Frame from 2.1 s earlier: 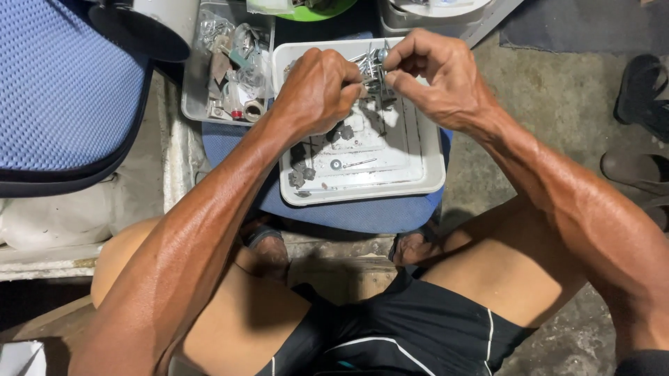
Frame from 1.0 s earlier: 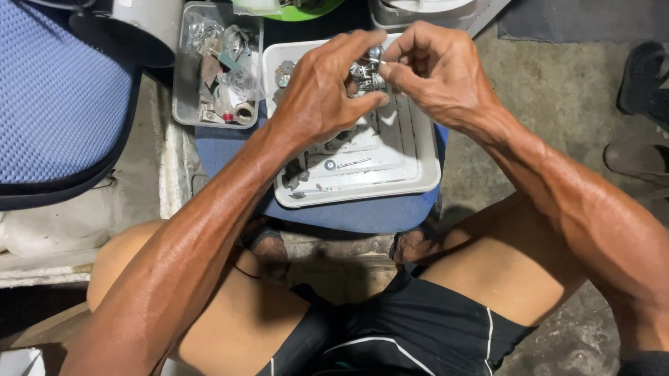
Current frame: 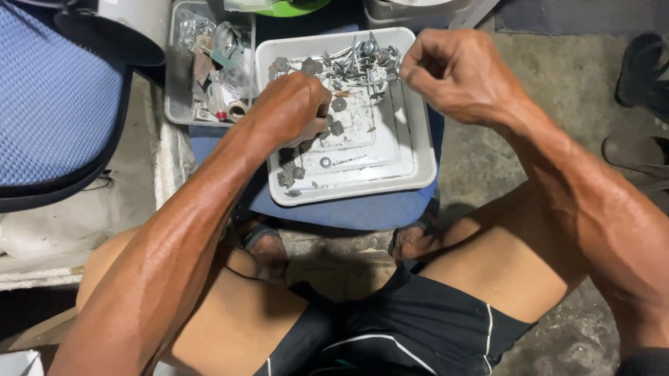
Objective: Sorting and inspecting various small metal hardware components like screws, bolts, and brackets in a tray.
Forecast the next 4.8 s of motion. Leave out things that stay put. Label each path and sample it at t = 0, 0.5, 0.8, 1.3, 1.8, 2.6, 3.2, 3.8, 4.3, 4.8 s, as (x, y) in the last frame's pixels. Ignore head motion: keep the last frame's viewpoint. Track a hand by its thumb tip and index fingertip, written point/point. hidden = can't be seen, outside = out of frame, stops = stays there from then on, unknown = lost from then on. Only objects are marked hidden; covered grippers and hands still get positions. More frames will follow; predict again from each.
silver roofing nail: (394, 79) (373, 99) (370, 100) (371, 103) (356, 95) (364, 94) hidden hidden hidden hidden
silver roofing nail: hidden hidden hidden hidden hidden hidden hidden (381, 87) (373, 75) (366, 74)
left hand: (326, 124)/(314, 123) (334, 116)/(313, 115) (304, 92)/(314, 117) (314, 100)/(316, 122) (324, 92)/(333, 102) (350, 85)/(359, 92) (328, 113)/(328, 129) (332, 103)/(339, 107) (367, 78)/(371, 86) (384, 94)/(381, 66)
right hand: (409, 69)/(411, 80) (387, 88)/(391, 99) (383, 89)/(390, 101) (383, 92)/(388, 103) (364, 100)/(375, 98) (359, 95)/(370, 65) (409, 70)/(394, 65) (397, 86)/(383, 86) (386, 69)/(382, 63) (371, 70)/(384, 71)

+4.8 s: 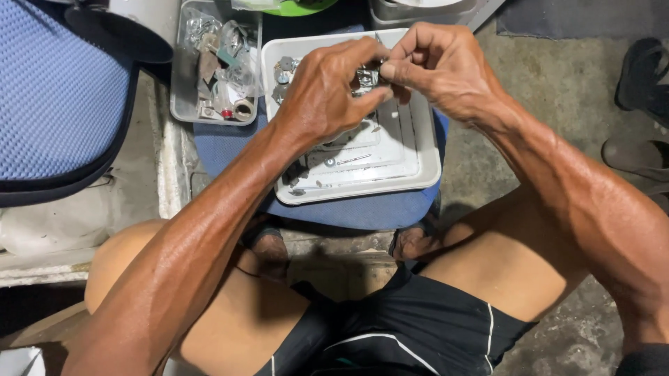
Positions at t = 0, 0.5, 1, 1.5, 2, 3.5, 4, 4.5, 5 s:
silver roofing nail: (380, 71) (380, 134) stops
roofing nail with dark washer: hidden hidden hidden hidden hidden hidden (383, 109) (379, 73) (373, 68)
left hand: (393, 93)/(390, 64) (352, 78)/(346, 92) (341, 93)/(335, 106) (348, 80)/(352, 76) (350, 81)/(356, 81) (308, 73)/(323, 90) (326, 89)/(338, 90) (365, 77)/(364, 93) (381, 78)/(380, 67)
right hand: (380, 69)/(393, 70) (404, 93)/(402, 96) (384, 95)/(382, 83) (384, 82)/(382, 84) (380, 84)/(380, 84) (357, 93)/(349, 92) (393, 109)/(390, 109) (396, 65)/(390, 71) (388, 64)/(387, 63)

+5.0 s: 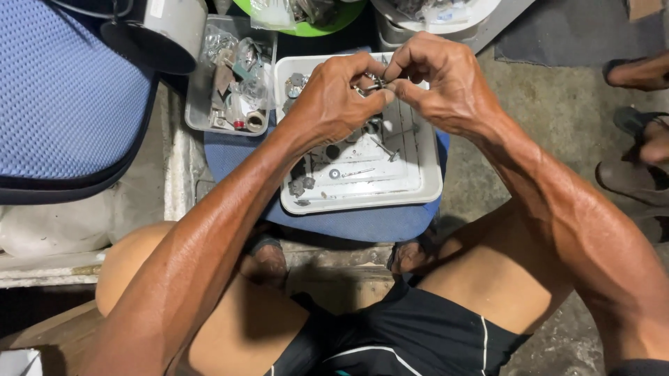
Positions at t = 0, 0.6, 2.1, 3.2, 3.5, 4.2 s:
left hand: (388, 95)/(387, 85) (356, 65)/(358, 25) (376, 78)/(375, 77) (376, 67)/(379, 77) (374, 84)/(370, 78) (380, 79)/(373, 85)
right hand: (394, 82)/(394, 81) (413, 63)/(409, 8) (380, 82)/(391, 89) (397, 68)/(399, 81) (389, 80)/(396, 87) (392, 77)/(392, 89)

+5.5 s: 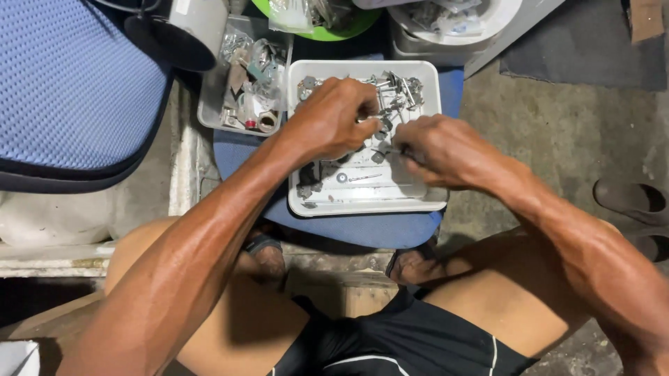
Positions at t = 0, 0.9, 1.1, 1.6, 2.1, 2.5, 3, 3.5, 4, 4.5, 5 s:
silver roofing nail: (395, 149) (390, 99) (397, 97) hidden hidden hidden hidden hidden hidden hidden hidden
silver roofing nail: hidden hidden hidden hidden hidden hidden (389, 98) (384, 102) (388, 116) hidden hidden
left hand: (371, 123)/(376, 121) (384, 95)/(382, 105) (393, 100)/(388, 96) (426, 136)/(446, 113) (475, 126)/(486, 105) (356, 72)/(353, 78) (376, 104)/(381, 110) (374, 104)/(372, 113) (379, 120)/(375, 120) (353, 116)/(356, 103) (369, 119)/(379, 119)
right hand: (407, 167)/(405, 154) (398, 95)/(400, 100) (395, 94)/(402, 98) (403, 107)/(387, 94) (373, 111)/(376, 117) (366, 122)/(349, 104) (405, 92)/(400, 87) (395, 99)/(392, 102) (403, 105)/(407, 110) (391, 135)/(390, 131) (404, 114)/(400, 106)

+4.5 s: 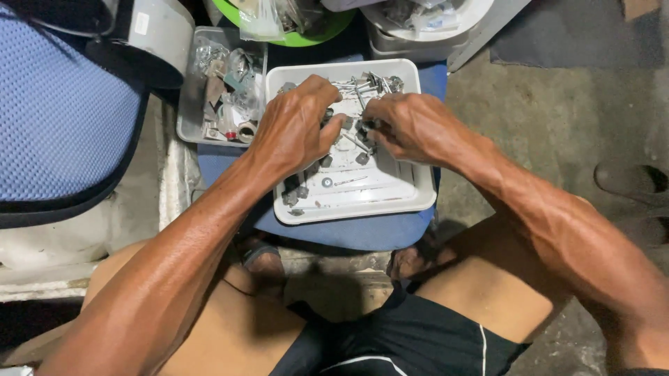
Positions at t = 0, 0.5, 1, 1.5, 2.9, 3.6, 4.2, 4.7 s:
silver roofing nail: hidden hidden hidden hidden (359, 115) (375, 142) hidden hidden
left hand: (336, 118)/(338, 105) (349, 121)/(359, 120) (353, 115)/(357, 120) (343, 127)/(342, 133) (353, 121)/(339, 133) (336, 133)/(322, 121) (327, 122)/(324, 118) (361, 118)/(347, 113)
right hand: (376, 135)/(375, 131) (382, 114)/(378, 106) (371, 121)/(371, 110) (387, 101)/(388, 112) (371, 111)/(361, 114) (384, 142)/(377, 147) (398, 97)/(390, 98) (376, 93)/(385, 87)

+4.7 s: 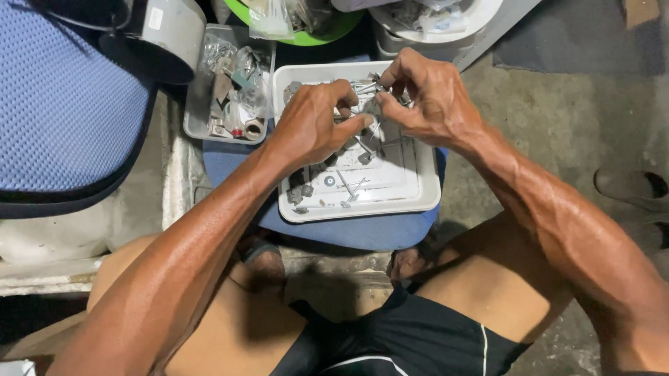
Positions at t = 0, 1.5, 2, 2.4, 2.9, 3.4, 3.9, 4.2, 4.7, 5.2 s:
silver roofing nail: hidden hidden hidden (396, 114) (380, 107) (381, 95) (385, 102) hidden hidden hidden
left hand: (367, 118)/(353, 113) (345, 128)/(330, 121) (345, 122)/(342, 121) (371, 121)/(375, 85) (363, 112)/(358, 121) (367, 98)/(365, 113) (353, 115)/(356, 128) (339, 117)/(326, 122) (343, 111)/(329, 120) (371, 108)/(375, 115)
right hand: (383, 93)/(392, 87) (418, 99)/(415, 101) (417, 122)/(399, 104) (410, 116)/(395, 115) (398, 101)/(397, 96) (392, 92)/(384, 92) (392, 98)/(400, 95) (395, 92)/(396, 102) (393, 89)/(394, 78) (399, 74)/(395, 70)

